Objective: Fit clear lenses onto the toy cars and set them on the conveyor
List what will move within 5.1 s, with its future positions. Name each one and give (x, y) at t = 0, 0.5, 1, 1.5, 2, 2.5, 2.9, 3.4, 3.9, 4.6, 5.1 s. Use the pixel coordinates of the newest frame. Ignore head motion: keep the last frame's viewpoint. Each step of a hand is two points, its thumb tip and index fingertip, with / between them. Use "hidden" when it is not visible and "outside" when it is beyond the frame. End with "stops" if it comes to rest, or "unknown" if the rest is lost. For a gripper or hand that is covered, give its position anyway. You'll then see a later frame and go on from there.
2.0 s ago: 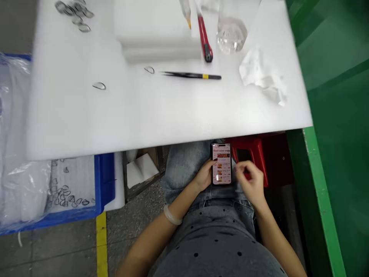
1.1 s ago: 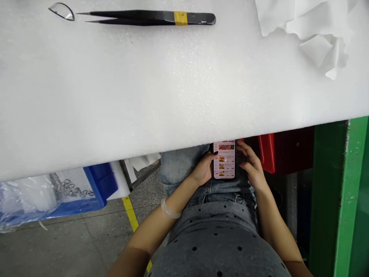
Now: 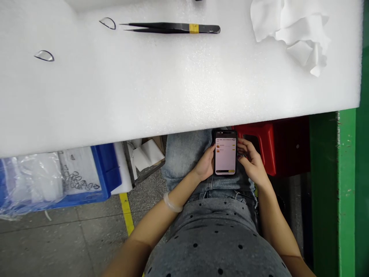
left hand: (218, 142)/(229, 146) (218, 142)/(229, 145) (218, 141)/(228, 145) (218, 142)/(227, 144) (218, 143)/(228, 142) (217, 144)/(228, 142) (218, 145)/(227, 144) (223, 151)/(225, 148) (218, 148)/(228, 142) (217, 144)/(226, 141) (213, 139)/(225, 137)
right hand: (237, 156)/(237, 139) (237, 155)/(236, 139) (237, 153)/(236, 139) (235, 148)/(235, 138) (236, 145)/(234, 139) (237, 145)/(234, 141) (236, 146)/(231, 141) (234, 150)/(229, 143) (233, 152)/(229, 142) (233, 150)/(231, 138) (231, 151)/(227, 137)

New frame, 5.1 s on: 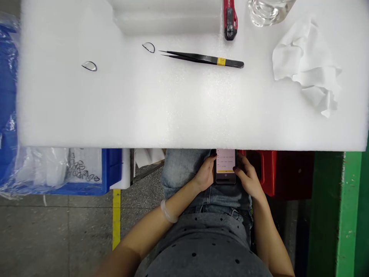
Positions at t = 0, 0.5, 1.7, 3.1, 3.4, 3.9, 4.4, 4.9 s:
right hand: (233, 167)/(231, 153) (230, 168)/(232, 153) (230, 169)/(232, 154) (235, 159)/(230, 157) (235, 155)/(231, 156) (237, 156)/(231, 156) (236, 155)/(231, 156) (239, 155)/(232, 156)

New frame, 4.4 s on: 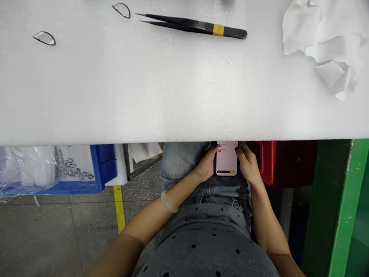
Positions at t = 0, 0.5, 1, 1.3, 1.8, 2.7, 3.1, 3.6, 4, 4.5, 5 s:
right hand: (236, 147)/(231, 148) (240, 146)/(232, 148) (238, 147)/(231, 149) (233, 152)/(231, 148) (230, 160)/(232, 145) (233, 158)/(232, 144) (233, 159)/(232, 144) (235, 152)/(230, 145) (236, 152)/(230, 145) (233, 162)/(232, 142) (233, 171)/(235, 142)

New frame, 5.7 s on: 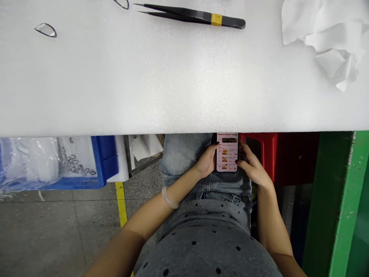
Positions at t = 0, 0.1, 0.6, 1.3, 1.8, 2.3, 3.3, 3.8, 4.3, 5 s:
left hand: (222, 143)/(231, 146) (222, 143)/(231, 146) (221, 142)/(230, 145) (224, 146)/(230, 146) (225, 146)/(230, 145) (227, 147)/(232, 145) (225, 145)/(229, 145) (223, 143)/(230, 145) (223, 143)/(230, 145) (224, 155)/(229, 146)
right hand: (236, 161)/(234, 138) (236, 160)/(233, 138) (237, 156)/(233, 138) (234, 169)/(237, 138) (236, 156)/(234, 137) (236, 153)/(231, 138) (238, 150)/(232, 138) stops

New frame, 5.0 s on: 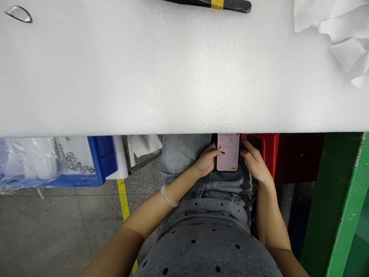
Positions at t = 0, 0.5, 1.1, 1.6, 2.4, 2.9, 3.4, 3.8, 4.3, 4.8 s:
right hand: (238, 148)/(232, 137) (238, 148)/(232, 137) (241, 147)/(240, 131) (243, 147)/(235, 137) (242, 148)/(233, 151) (241, 148)/(232, 148) (240, 148)/(231, 149) (241, 149)/(231, 150) (240, 150)/(231, 152) (241, 152)/(232, 154)

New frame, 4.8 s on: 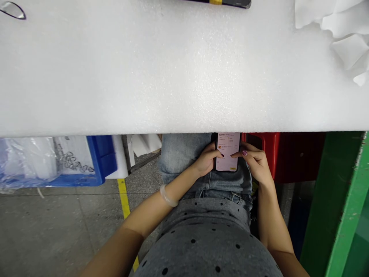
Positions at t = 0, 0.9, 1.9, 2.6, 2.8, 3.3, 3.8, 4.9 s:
right hand: (241, 151)/(232, 153) (239, 157)/(232, 159) (234, 174)/(227, 171) (234, 173)/(227, 170) (234, 172)/(226, 169) (234, 172)/(227, 170) (241, 149)/(242, 130) (247, 147)/(243, 130)

